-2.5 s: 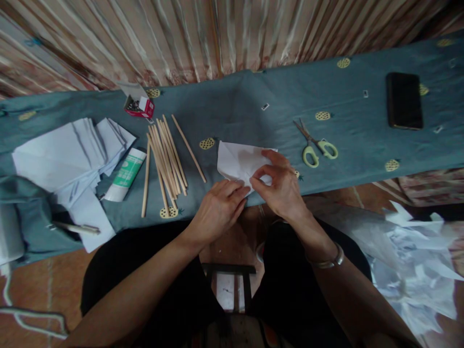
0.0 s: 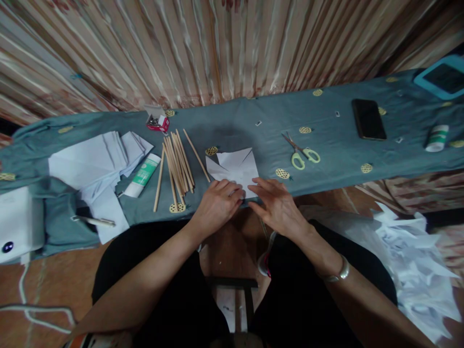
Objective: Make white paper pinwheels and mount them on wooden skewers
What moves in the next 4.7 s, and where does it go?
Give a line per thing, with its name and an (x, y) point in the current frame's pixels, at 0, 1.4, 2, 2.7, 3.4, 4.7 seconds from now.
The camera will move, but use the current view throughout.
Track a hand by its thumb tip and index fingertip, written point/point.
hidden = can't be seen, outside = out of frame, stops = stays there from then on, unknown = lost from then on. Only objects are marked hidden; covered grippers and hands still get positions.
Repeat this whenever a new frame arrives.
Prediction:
right hand: (251, 201)/(246, 190) (244, 183)/(244, 183) (244, 186)/(243, 188) (246, 188)/(237, 184) (247, 186)/(235, 184) (270, 194)/(264, 167)

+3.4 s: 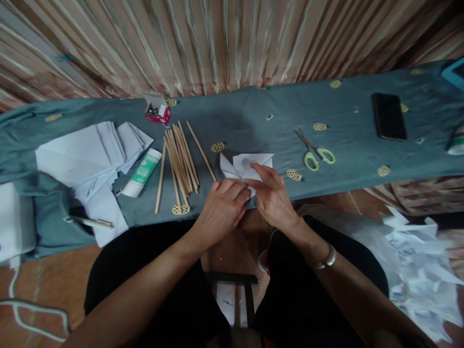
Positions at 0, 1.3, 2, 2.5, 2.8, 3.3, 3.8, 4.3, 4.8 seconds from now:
white paper pinwheel: (245, 172) (254, 177) (254, 178) (254, 176) (252, 175) (249, 174) stops
right hand: (256, 187)/(243, 184) (281, 196)/(276, 167) (277, 175)/(280, 166) (273, 176)/(277, 170) (267, 181)/(259, 179) (261, 185)/(251, 180) (259, 183)/(248, 180) (256, 186)/(247, 183) (256, 187)/(247, 184)

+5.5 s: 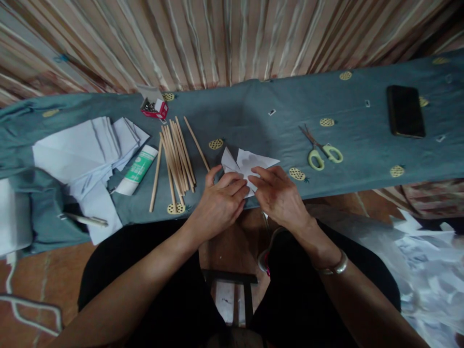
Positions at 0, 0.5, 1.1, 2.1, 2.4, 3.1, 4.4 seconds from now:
right hand: (257, 187)/(246, 182) (259, 157)/(251, 152) (247, 165)/(240, 166) (250, 177)/(245, 179) (250, 175)/(243, 180) (249, 179)/(247, 184) (248, 179)/(246, 185)

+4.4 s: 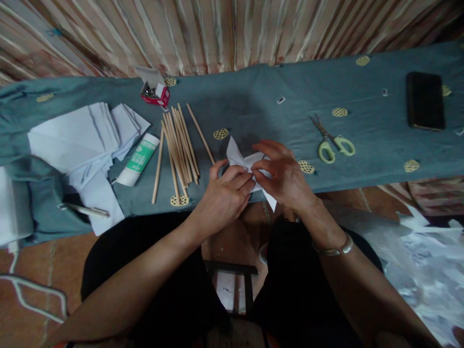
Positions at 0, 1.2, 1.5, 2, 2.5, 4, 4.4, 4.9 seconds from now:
white paper pinwheel: (249, 167) (248, 167) (247, 167) (244, 171) (240, 168) (254, 168) (252, 169) (249, 177)
left hand: (250, 192)/(258, 186) (249, 192)/(259, 186) (248, 193)/(259, 188) (238, 180)/(240, 170) (229, 180)/(227, 166) (226, 165)/(254, 160) (213, 160)/(254, 162) (253, 185)/(253, 169)
right hand: (254, 170)/(251, 177) (255, 176)/(252, 178) (260, 180)/(249, 178) (246, 197)/(246, 179) (255, 180)/(245, 178) (254, 198)/(257, 164) (260, 207)/(258, 174) (251, 213)/(250, 173)

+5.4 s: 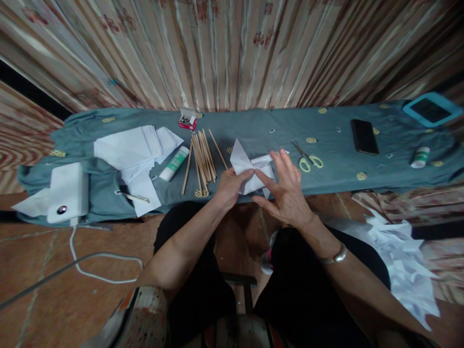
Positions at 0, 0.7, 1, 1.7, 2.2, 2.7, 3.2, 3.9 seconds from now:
white paper pinwheel: (252, 169) (253, 170) (252, 164) (260, 165) (262, 169) (263, 170) (263, 172) (254, 159)
left hand: (258, 170)/(254, 168) (259, 169)/(255, 165) (255, 164)/(251, 161) (261, 166)/(259, 161) (260, 167)/(263, 164) (264, 172)/(261, 173) (264, 174)/(260, 174) (257, 161)/(251, 159)
right hand: (253, 199)/(252, 169) (251, 200)/(252, 169) (278, 174)/(304, 141) (261, 168)/(272, 158) (259, 168)/(267, 162) (261, 171)/(266, 164) (261, 175)/(266, 167) (299, 139)/(279, 149)

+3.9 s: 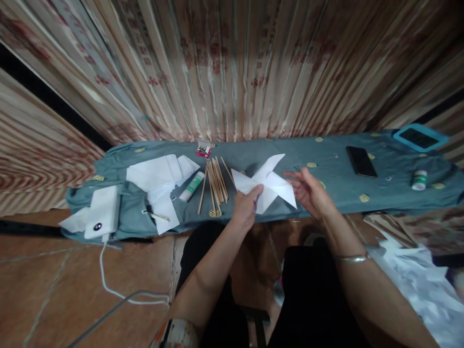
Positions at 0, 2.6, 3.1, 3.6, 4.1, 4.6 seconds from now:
white paper pinwheel: (264, 184) (209, 152) (202, 151) (202, 151) (243, 161) (250, 168)
left hand: (266, 185)/(261, 183) (211, 150)/(211, 151) (203, 149)/(204, 151) (203, 150)/(203, 151) (245, 160)/(240, 162) (255, 167)/(249, 168)
right hand: (301, 168)/(284, 175) (201, 152)/(201, 152) unknown

